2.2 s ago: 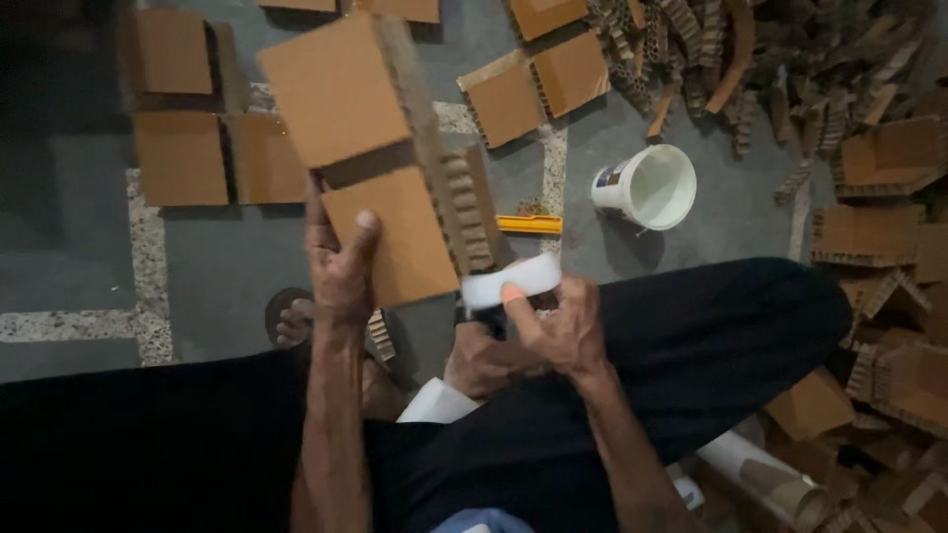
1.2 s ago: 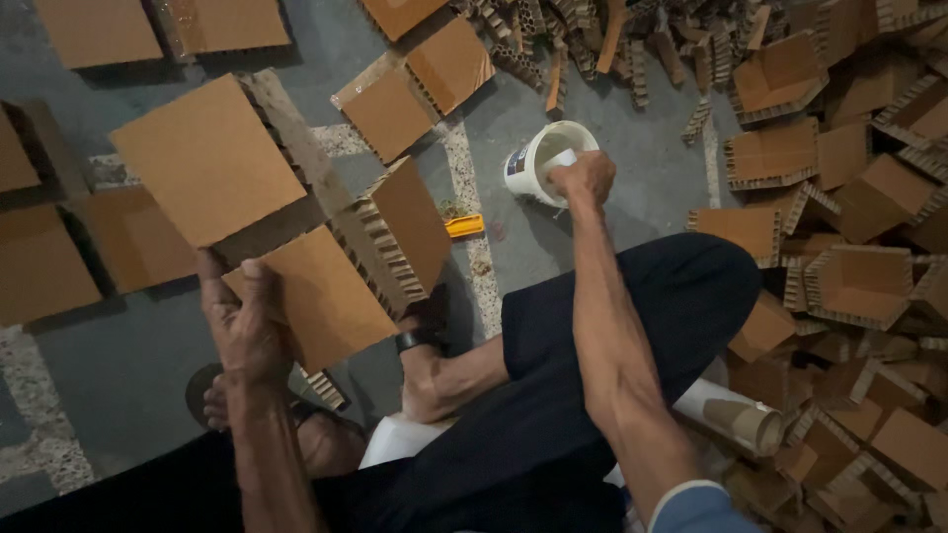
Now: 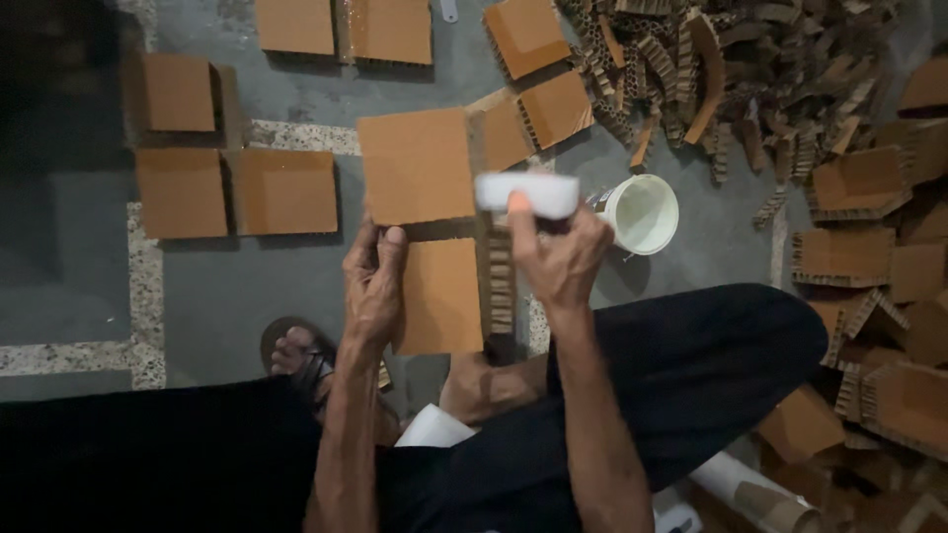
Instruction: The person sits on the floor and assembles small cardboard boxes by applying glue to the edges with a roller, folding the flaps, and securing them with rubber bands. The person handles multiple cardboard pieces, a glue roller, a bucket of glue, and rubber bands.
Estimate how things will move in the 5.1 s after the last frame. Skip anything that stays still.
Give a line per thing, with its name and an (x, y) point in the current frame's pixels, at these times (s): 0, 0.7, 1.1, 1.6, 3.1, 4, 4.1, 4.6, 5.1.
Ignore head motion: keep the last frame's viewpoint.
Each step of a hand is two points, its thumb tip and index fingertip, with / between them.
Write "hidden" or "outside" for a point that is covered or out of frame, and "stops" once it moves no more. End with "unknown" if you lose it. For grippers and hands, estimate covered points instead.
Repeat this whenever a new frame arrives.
three-panel honeycomb cardboard piece: (438, 237) (444, 244) (444, 243) (450, 245) (469, 267) (464, 264) (471, 271) (468, 268) (456, 269)
white foam glue applicator: (527, 194) (550, 161) (526, 231) (535, 233) (581, 151) (563, 208) (578, 150) (573, 208) (570, 149)
left hand: (397, 232)/(398, 198) (400, 236)/(410, 209) (406, 236)/(417, 215) (412, 237)/(415, 211) (400, 240)/(428, 219) (399, 241)/(429, 224) (403, 243)/(435, 226) (411, 249)/(433, 233) (412, 249)/(434, 235)
right hand: (516, 195)/(531, 177) (544, 171)/(546, 180) (520, 239)/(531, 243) (525, 234)/(539, 229) (576, 176)/(579, 137) (561, 221)/(556, 189) (569, 167)/(576, 132) (564, 229)/(571, 215) (554, 167)/(566, 165)

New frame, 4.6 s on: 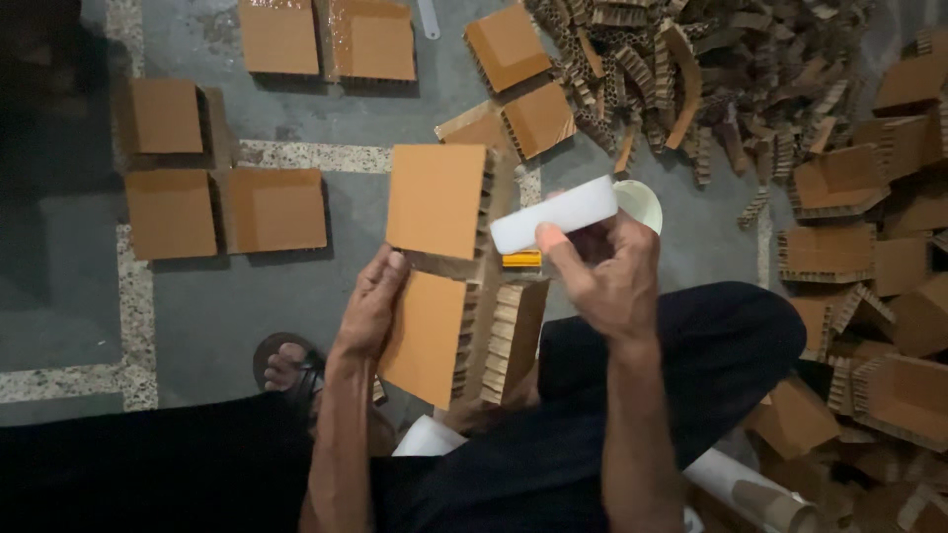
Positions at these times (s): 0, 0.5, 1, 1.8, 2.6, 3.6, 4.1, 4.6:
three-panel honeycomb cardboard piece: (456, 275) (445, 277) (447, 274) (430, 273) (388, 235) (396, 236) (390, 217) (359, 210)
white foam glue applicator: (554, 215) (550, 158) (557, 139) (529, 234) (534, 327) (580, 276) (560, 267) (557, 260)
left hand: (400, 259)/(421, 243) (401, 258)/(423, 244) (397, 255)/(420, 242) (385, 258)/(403, 237) (325, 249)/(357, 234) (349, 239)/(370, 222) (348, 223)/(365, 207) (322, 214)/(341, 222)
right hand: (546, 236)/(553, 222) (535, 175)/(547, 174) (549, 153)/(550, 156) (524, 248)/(527, 255) (523, 347)/(520, 323) (564, 291)/(580, 251) (541, 278)/(564, 237) (543, 276)/(562, 235)

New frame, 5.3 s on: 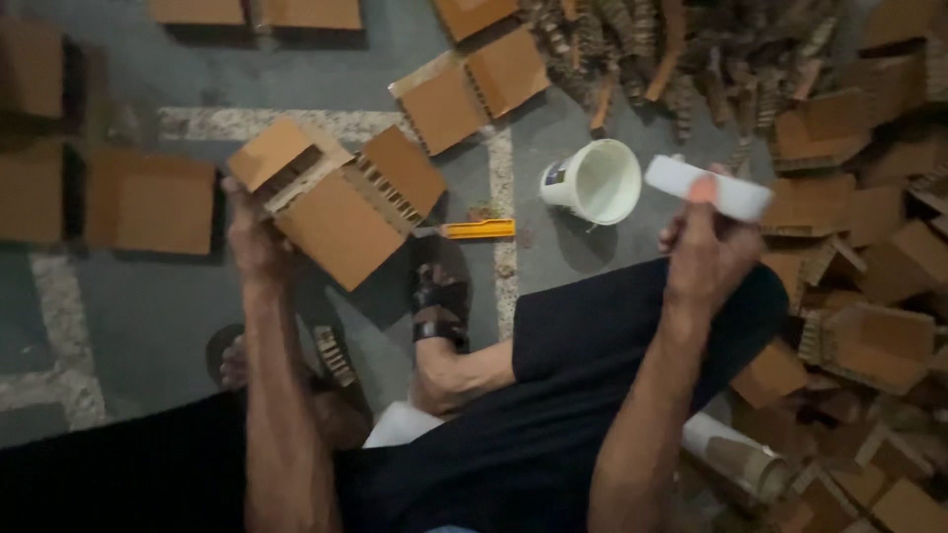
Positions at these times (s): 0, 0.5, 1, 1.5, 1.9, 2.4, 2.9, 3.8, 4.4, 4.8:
three-panel honeycomb cardboard piece: (338, 195) (314, 169) (336, 168) (365, 160) (362, 160) (367, 158) (351, 162) (350, 150) (334, 209) (340, 204)
white foam glue applicator: (708, 188) (610, 165) (641, 156) (602, 171) (460, 186) (461, 227) (468, 155) (517, 223) (613, 163) (611, 171)
left hand: (236, 190)/(271, 177) (258, 197)/(264, 164) (265, 186)/(289, 155) (318, 185)/(330, 165) (337, 193)/(353, 169) (337, 205)/(353, 174) (327, 201)/(349, 168) (299, 196)/(328, 168) (302, 260)/(258, 279) (292, 258)/(276, 267)
right hand: (706, 183)/(707, 175) (601, 171)/(620, 165) (639, 159)/(655, 169) (612, 162)/(602, 171) (449, 194)/(465, 172) (455, 242)/(457, 231) (445, 184)/(456, 168) (513, 235)/(514, 222) (612, 165)/(626, 162) (603, 174)/(624, 176)

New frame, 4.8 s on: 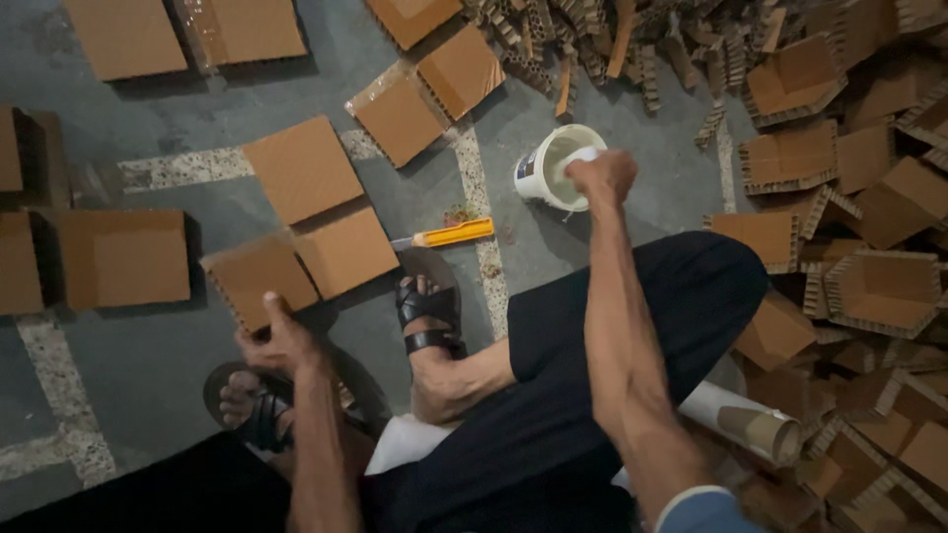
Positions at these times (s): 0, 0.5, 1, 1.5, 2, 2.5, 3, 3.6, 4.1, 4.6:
three-panel honeycomb cardboard piece: (308, 230) (315, 210) (292, 200) (290, 208) (289, 206) (301, 212) (292, 221) (291, 225) (303, 217) (291, 188)
white foam glue applicator: (579, 160) (587, 164) (372, 229) (318, 249) (308, 221) (335, 207) (274, 166) (245, 119) (303, 199) (426, 194)
left hand: (266, 292)/(252, 302) (309, 278)/(286, 287) (293, 270)/(277, 280) (294, 272)/(279, 283) (302, 273)/(283, 286) (303, 277)/(281, 292) (306, 280)/(289, 294) (301, 282)/(286, 297) (303, 276)/(278, 290) (203, 189)/(198, 175)
right hand: (571, 165)/(592, 164) (592, 153)/(601, 171) (368, 234)/(380, 217) (310, 252)/(315, 239) (302, 228)/(307, 213) (324, 215)/(333, 200) (267, 169)/(276, 162) (242, 129)/(247, 121) (299, 209)/(308, 195) (412, 201)/(422, 178)

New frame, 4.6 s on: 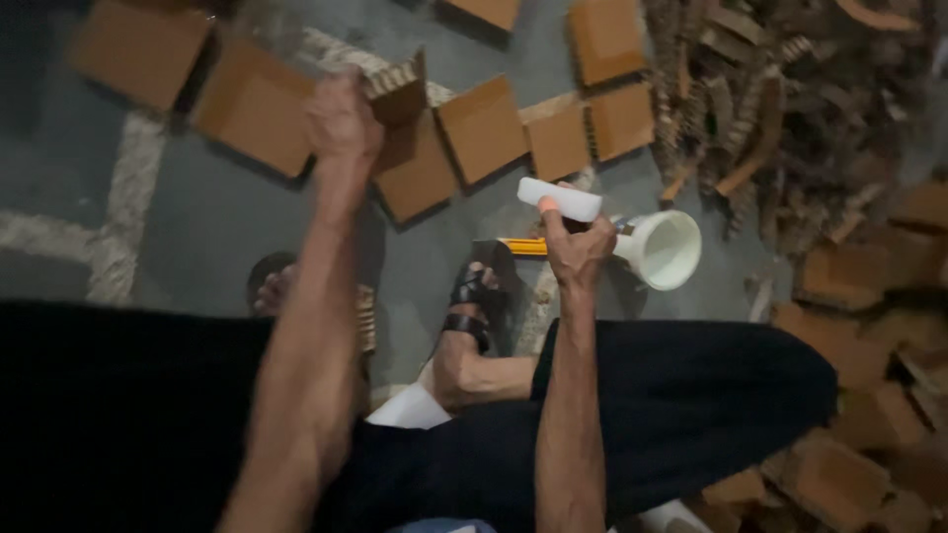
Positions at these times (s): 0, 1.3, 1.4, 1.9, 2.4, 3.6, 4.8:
three-panel honeycomb cardboard piece: (430, 136) (434, 116) (420, 115) (415, 116) (415, 113) (421, 115) (455, 127)
white foam glue applicator: (560, 200) (656, 245) (607, 222) (460, 191) (462, 104) (464, 142) (597, 205)
left hand: (358, 96)/(361, 83) (423, 229)/(415, 179) (420, 229)/(411, 182) (408, 234)/(413, 184) (408, 229)/(415, 184) (407, 233)/(414, 183) (638, 401)/(617, 406)
right hand: (547, 200)/(561, 185) (667, 238)/(652, 248) (614, 223)/(606, 225) (453, 191)/(466, 181) (458, 104)/(465, 107) (456, 145)/(457, 147) (590, 229)/(607, 190)

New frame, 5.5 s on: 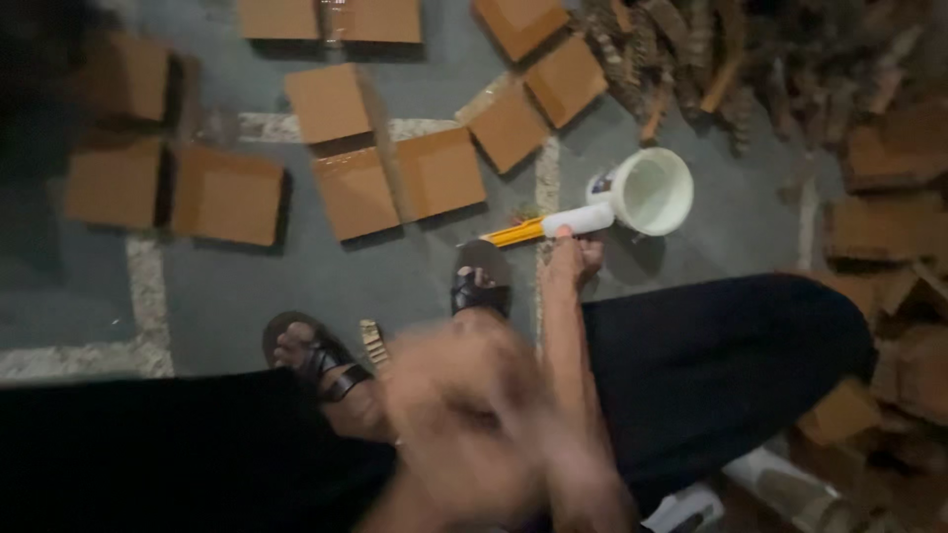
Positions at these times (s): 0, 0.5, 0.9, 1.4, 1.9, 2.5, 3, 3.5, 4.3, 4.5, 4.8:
three-panel honeycomb cardboard piece: (378, 155) (386, 159) (388, 174) (372, 180) (377, 179) (368, 179) (382, 195) (389, 212) (395, 215) stops
white foam glue applicator: (578, 221) (591, 242) stops
left hand: (504, 329)/(500, 354) (387, 233)/(343, 228) (378, 238)/(334, 221) (384, 248)/(348, 235) (383, 245)/(348, 231) (360, 144)/(320, 104) (365, 171)/(371, 144) (378, 197)/(386, 166) (406, 201)/(386, 163) stops
right hand: (563, 230)/(590, 218) (581, 253)/(594, 250) (503, 232)/(529, 213) (433, 212)/(472, 175) (426, 215)/(459, 182) (411, 222)/(431, 207) (413, 220)/(434, 201) (410, 221)/(432, 193) (509, 187)/(513, 180) (559, 214)/(568, 211) (548, 270)/(551, 262)

